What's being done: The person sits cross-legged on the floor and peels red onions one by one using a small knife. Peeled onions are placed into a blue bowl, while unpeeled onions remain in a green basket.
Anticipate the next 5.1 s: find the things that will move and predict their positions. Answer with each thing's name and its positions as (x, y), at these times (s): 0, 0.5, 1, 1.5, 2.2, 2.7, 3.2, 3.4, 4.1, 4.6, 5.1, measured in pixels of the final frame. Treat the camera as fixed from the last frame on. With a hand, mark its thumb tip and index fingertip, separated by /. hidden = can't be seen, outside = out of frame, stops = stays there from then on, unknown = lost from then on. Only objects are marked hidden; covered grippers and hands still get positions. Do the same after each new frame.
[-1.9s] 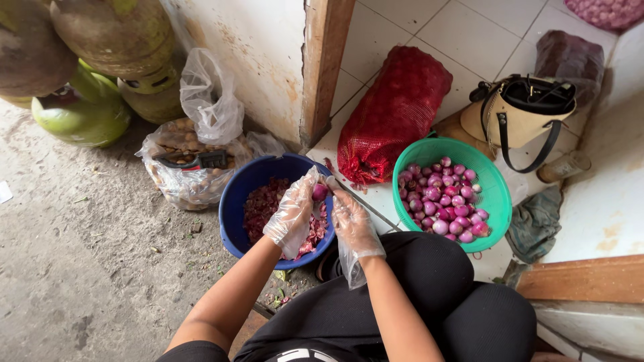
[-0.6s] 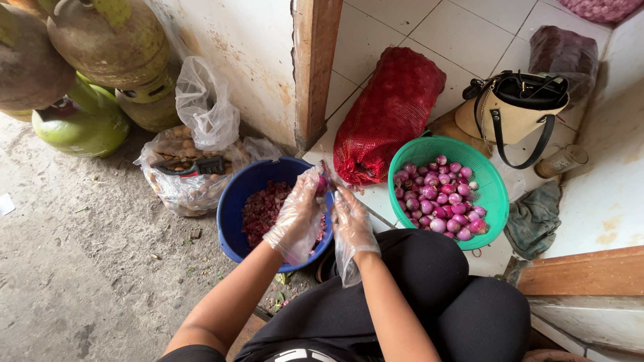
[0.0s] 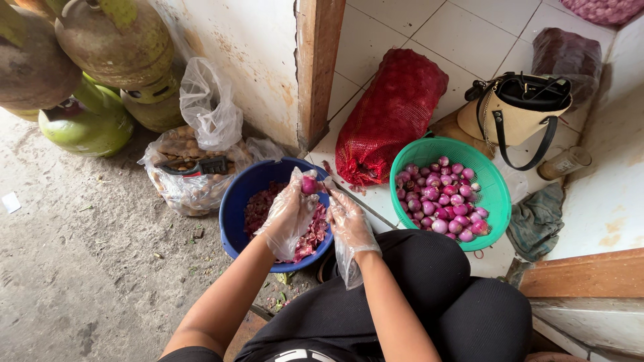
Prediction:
small knife: (323, 187) (329, 191) (326, 182) (337, 179) (334, 183) (339, 186) (321, 186) (325, 183) (340, 184) (327, 187) (328, 189)
small red onion: (309, 185) (319, 186) (322, 186) (325, 179) (326, 189) (314, 186) stops
left hand: (298, 179)/(314, 179) (311, 179)/(320, 178) (314, 181)/(320, 180) (313, 174)/(323, 167) (321, 183)/(326, 175) (306, 181)/(316, 172) (311, 185)/(310, 177) (312, 184)/(312, 177) (304, 184)/(313, 176) (313, 189)/(313, 180) (315, 188)/(313, 179)
right hand: (330, 205)/(325, 191) (328, 206)/(327, 181) (331, 202)/(327, 183) (340, 196)/(338, 177) (339, 196)/(336, 184) (339, 198)/(335, 183) (326, 199)/(325, 181) (328, 203)/(325, 187) (342, 198)/(340, 183) (329, 204)/(325, 186) (330, 202)/(325, 185)

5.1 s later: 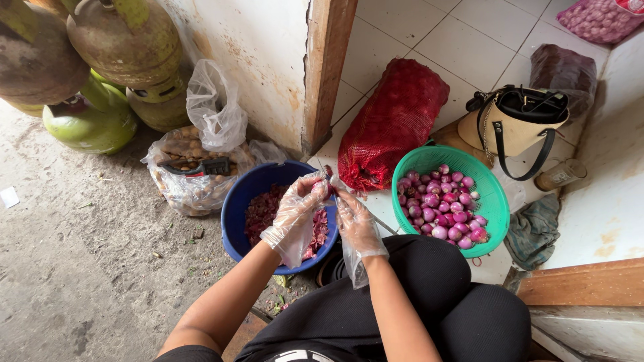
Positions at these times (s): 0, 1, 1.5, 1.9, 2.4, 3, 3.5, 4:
small knife: (334, 192) (342, 180) (315, 189) (310, 187) (319, 184) (322, 187) (318, 183) (322, 187)
small red onion: (326, 189) (312, 188) (301, 188) (309, 190) (313, 189) (302, 182) (312, 186) (313, 186)
left hand: (323, 190)/(321, 181) (303, 180)/(316, 175) (294, 186)/(302, 176) (301, 190)/(305, 183) (308, 187)/(315, 180) (294, 181)/(302, 172) (312, 191)/(312, 180) (308, 191)/(312, 180)
right hand: (336, 204)/(332, 188) (347, 200)/(345, 185) (323, 205)/(317, 188) (321, 204)/(317, 185) (328, 201)/(323, 185) stops

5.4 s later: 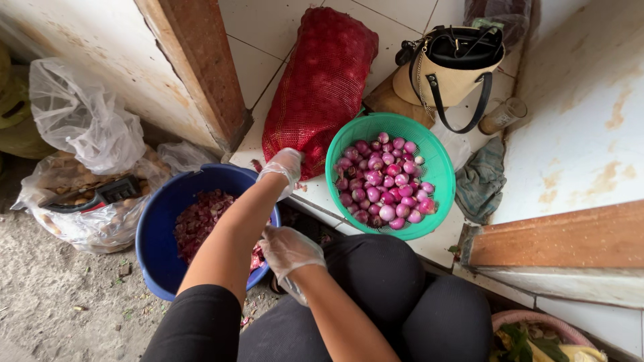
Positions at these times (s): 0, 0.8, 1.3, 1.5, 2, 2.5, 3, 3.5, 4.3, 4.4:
small knife: hidden hidden (249, 239) (245, 242) (257, 236) (227, 218) (233, 214) (253, 203) (420, 211) (436, 211)
small red onion: hidden hidden (286, 163) (259, 169) (238, 196) (209, 233) (224, 226) (250, 212) (414, 229) (429, 229)
left hand: (294, 169)/(305, 157) (302, 152)/(296, 154) (292, 169)/(300, 161) (270, 171)/(270, 160) (204, 215)/(216, 212) (209, 241)/(214, 224) (227, 234)/(232, 210) (256, 217)/(259, 197) (411, 227)/(426, 209) (427, 230)/(440, 210)
right hand: (266, 236)/(264, 228) (269, 236)/(269, 240) (254, 231)/(258, 238) (255, 247)/(257, 235) (263, 242)/(263, 223) (250, 236)/(238, 214) (252, 234)/(242, 210) (265, 222)/(260, 202) (423, 251)/(421, 235) (438, 252)/(435, 237)

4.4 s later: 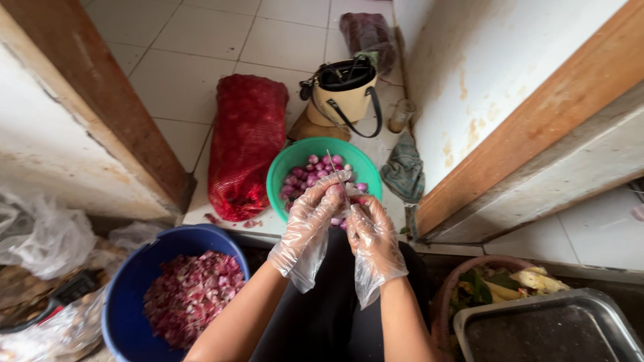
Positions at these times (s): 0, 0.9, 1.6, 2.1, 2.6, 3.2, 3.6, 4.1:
small knife: (340, 181) (390, 181) (391, 190) (381, 194) (384, 190) (402, 199) (365, 194) (291, 203)
small red onion: (338, 195) (372, 187) (394, 203) (387, 203) (387, 201) (396, 207) (364, 206) (260, 231)
left hand: (334, 194)/(343, 180) (360, 177)/(377, 185) (390, 196)/(393, 214) (378, 192)/(392, 202) (380, 193)/(392, 202) (385, 195)/(393, 213) (352, 186)/(364, 204) (237, 207)/(271, 225)
right hand: (352, 210)/(348, 201) (393, 207)/(392, 195) (407, 219)/(407, 198) (397, 223)/(397, 200) (395, 218)/(396, 196) (407, 219)/(404, 205) (379, 220)/(372, 207) (308, 226)/(299, 212)

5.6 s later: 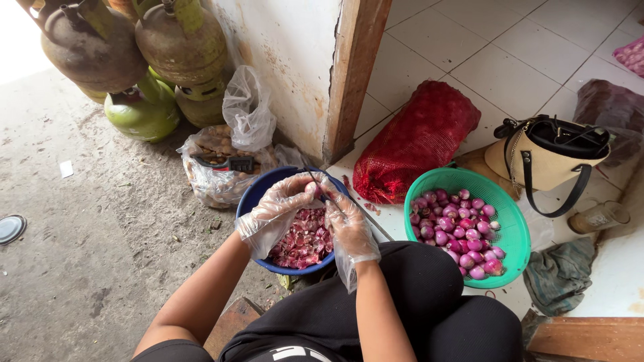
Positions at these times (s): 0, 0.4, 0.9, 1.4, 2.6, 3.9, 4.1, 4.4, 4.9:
small red onion: (314, 189) (317, 189) (317, 188) (319, 192) (316, 191) (314, 199) (314, 200) stops
left hand: (313, 193)/(320, 181) (318, 194)/(325, 179) (316, 193)/(322, 180) (319, 199)/(320, 185) (314, 194)/(316, 186) (313, 201)/(324, 189) (316, 202)/(325, 192) (314, 204)/(325, 194) (315, 214)/(326, 192)
right hand: (323, 204)/(321, 183) (331, 205)/(327, 183) (334, 210)/(335, 187) (334, 206)/(332, 183) (337, 213)/(334, 193) (331, 216)/(327, 194) (329, 214)/(324, 196) (331, 216)/(325, 196) (335, 216)/(330, 198)

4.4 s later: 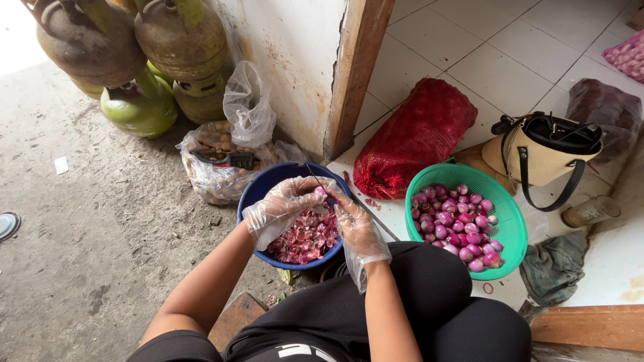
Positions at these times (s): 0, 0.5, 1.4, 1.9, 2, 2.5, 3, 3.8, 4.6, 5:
small knife: (324, 188) (333, 192) (336, 188) (339, 186) (337, 181) (339, 181) (340, 180) (336, 184) (327, 191) (316, 190)
small red onion: (320, 193) (324, 195) (325, 192) (327, 190) (328, 188) (330, 188) (331, 188) (325, 189) (305, 189) (315, 193)
left hand: (321, 196)/(331, 186) (322, 205)/(332, 184) (325, 201)/(328, 182) (325, 198)/(330, 179) (326, 197)/(329, 179) (328, 195)/(334, 180) (329, 189)/(337, 181) (325, 197)/(328, 179) (300, 189)/(309, 182) (314, 197)/(315, 188)

